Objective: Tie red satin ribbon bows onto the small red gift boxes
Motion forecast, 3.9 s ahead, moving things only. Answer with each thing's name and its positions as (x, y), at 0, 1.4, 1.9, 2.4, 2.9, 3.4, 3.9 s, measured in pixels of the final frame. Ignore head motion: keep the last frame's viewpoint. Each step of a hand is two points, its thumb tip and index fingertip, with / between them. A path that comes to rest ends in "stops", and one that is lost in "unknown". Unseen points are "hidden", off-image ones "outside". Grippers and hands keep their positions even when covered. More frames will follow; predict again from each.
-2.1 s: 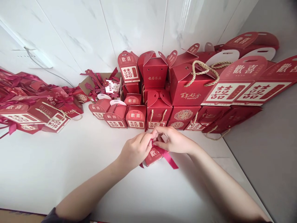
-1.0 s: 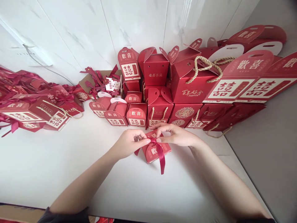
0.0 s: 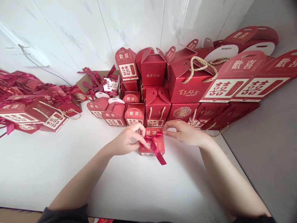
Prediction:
small red gift box with ribbon: (152, 143) (150, 142) (146, 145) (144, 145) (145, 145) (148, 147) (148, 153)
red satin ribbon: (153, 139) (148, 143) (149, 148) (149, 142) (149, 144) (149, 145) (150, 149)
left hand: (142, 140)/(148, 148) (144, 139)/(141, 142) (144, 136)/(136, 140) (145, 133)/(133, 137) (147, 142)/(134, 143) (151, 147)/(136, 146) (144, 153)/(138, 148)
right hand: (164, 132)/(164, 134) (154, 142)/(151, 140) (153, 145)/(149, 147) (157, 149)/(152, 152) (149, 133)/(147, 137) (147, 143)/(151, 145) (156, 146)/(161, 148)

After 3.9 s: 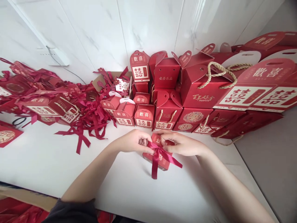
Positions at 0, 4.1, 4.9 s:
small red gift box with ribbon: (157, 154) (160, 156) (145, 207)
red satin ribbon: (159, 150) (160, 153) (146, 209)
right hand: (165, 148)/(170, 150) (166, 149)/(168, 150) outside/(137, 176)

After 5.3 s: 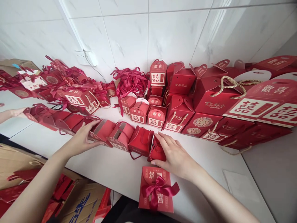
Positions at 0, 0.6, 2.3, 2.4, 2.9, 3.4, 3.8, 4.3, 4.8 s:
row of four red gift boxes: (129, 138) (175, 142) (214, 143) stops
row of three red gift boxes with gold emblems: (67, 121) (67, 121) (99, 131) (99, 131) (119, 135) (131, 89) (143, 94) stops
dark red gift box with cord handle: hidden (62, 113) (62, 113) (62, 113) (62, 113) (62, 113) (62, 113) (62, 113) (87, 121)
red gift box with rounded flaps and cream label: (37, 114) (37, 114) (37, 114) (37, 114) (37, 114) (37, 114) (37, 114) (37, 114) (80, 143)
left hand: (104, 141)/(101, 120) (143, 145)/(141, 122) unknown
right hand: (153, 162)/(154, 134) (206, 165)/(195, 138) (122, 148)/(117, 118) (119, 146)/(116, 119) (136, 150)/(134, 123) (152, 107)/(148, 79) (154, 105)/(150, 89) (158, 111)/(154, 96) (171, 126)/(165, 116)

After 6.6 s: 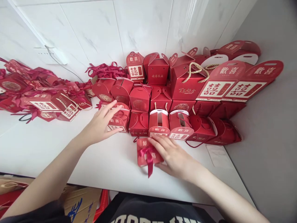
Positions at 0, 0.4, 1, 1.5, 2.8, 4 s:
small red gift box with ribbon: (149, 152) (151, 147) (150, 152) (151, 153) (154, 145) (154, 147)
red satin ribbon: (148, 152) (151, 145) (150, 149) (150, 151) (152, 143) (152, 144)
left hand: (122, 128)/(122, 108) (146, 149)/(141, 143) (145, 146)/(139, 150) (141, 150)/(139, 154) (150, 137)/(141, 144) (149, 136)/(138, 141)
right hand: (156, 164)/(149, 140) (165, 146)/(164, 142) (167, 144)/(166, 147) (153, 145)/(151, 146) (159, 136)/(165, 143) (162, 141)/(171, 150)

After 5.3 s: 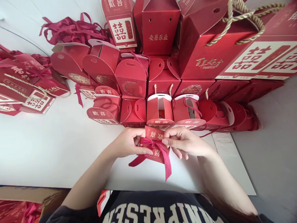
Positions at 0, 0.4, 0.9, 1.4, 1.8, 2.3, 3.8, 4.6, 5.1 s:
red satin ribbon: (154, 144) (153, 144) (153, 144) (152, 144) (152, 145) (150, 144) (147, 146) (155, 142) (151, 144)
left hand: (154, 153)/(150, 144) (149, 146)/(136, 143) (145, 140)/(137, 146) (144, 136)/(134, 146) (145, 137)/(133, 145) (136, 148)/(125, 149) (146, 140)/(138, 148) (149, 137)/(139, 142) (150, 141)/(132, 139)
right hand: (162, 140)/(169, 148) (166, 140)/(170, 147) (172, 137)/(170, 139) (168, 161)/(179, 169) (173, 163)/(183, 165) (163, 143)/(159, 135) (152, 170)/(151, 167) (138, 172)/(134, 164) (169, 200)/(163, 197)

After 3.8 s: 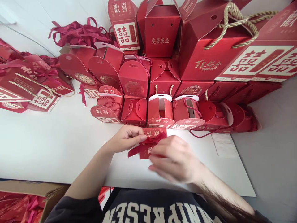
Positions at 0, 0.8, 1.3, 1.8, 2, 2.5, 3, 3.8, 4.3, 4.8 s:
red satin ribbon: (147, 143) (156, 140) (152, 141) (154, 144) (154, 145) (153, 145) (153, 144) stops
left hand: (147, 138)/(139, 146) (149, 135)/(139, 140) (151, 139)/(133, 137) (152, 143)/(149, 143) (152, 144)/(149, 143) (151, 144)/(149, 143) (151, 144)/(150, 143) (147, 137)/(136, 145) (146, 134)/(140, 147) (149, 137)/(135, 143)
right hand: (151, 166)/(151, 163) (138, 168)/(135, 160) (168, 194)/(161, 192) (158, 142)/(163, 148) (159, 138)/(163, 145) (160, 141)/(167, 146) (160, 138)/(168, 145) (165, 134)/(167, 138) (163, 148)/(164, 146) (166, 142)/(172, 152)

